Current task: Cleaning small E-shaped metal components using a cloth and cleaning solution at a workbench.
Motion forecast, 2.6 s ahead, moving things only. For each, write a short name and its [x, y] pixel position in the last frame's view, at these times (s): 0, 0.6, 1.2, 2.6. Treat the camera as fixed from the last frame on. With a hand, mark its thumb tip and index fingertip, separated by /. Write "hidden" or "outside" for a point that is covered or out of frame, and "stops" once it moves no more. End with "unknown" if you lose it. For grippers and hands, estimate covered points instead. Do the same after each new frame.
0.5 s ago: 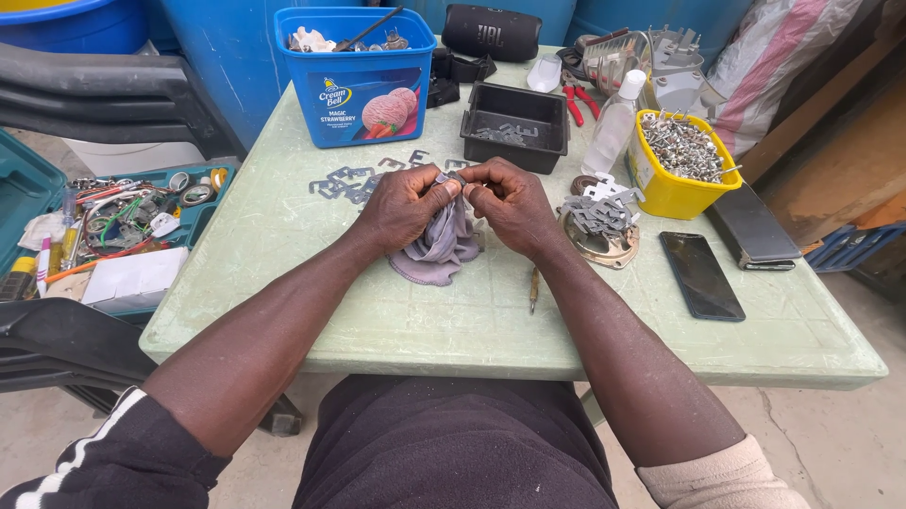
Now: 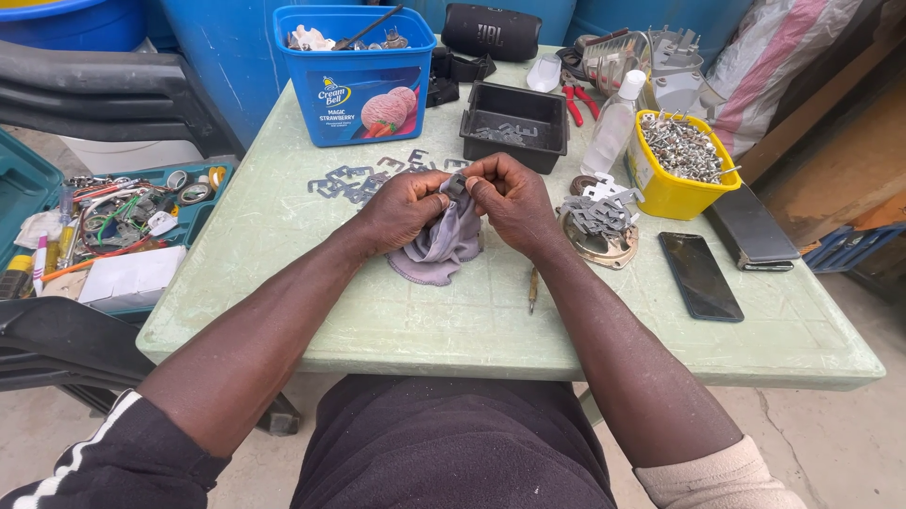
lavender cloth: [439, 243] [433, 240] [433, 250] [470, 311]
E-shaped metal piece: [454, 185] [459, 192] [503, 207] [503, 207]
slim brass-colored hand tool: [534, 288] [534, 288] [532, 290] [533, 267]
left hand: [446, 201]/[470, 186] [450, 198]/[466, 171] [458, 219]/[468, 205] [461, 286]/[483, 272]
right hand: [469, 180]/[464, 171] [478, 182]/[463, 157] [533, 260]/[538, 258] [510, 282]/[511, 240]

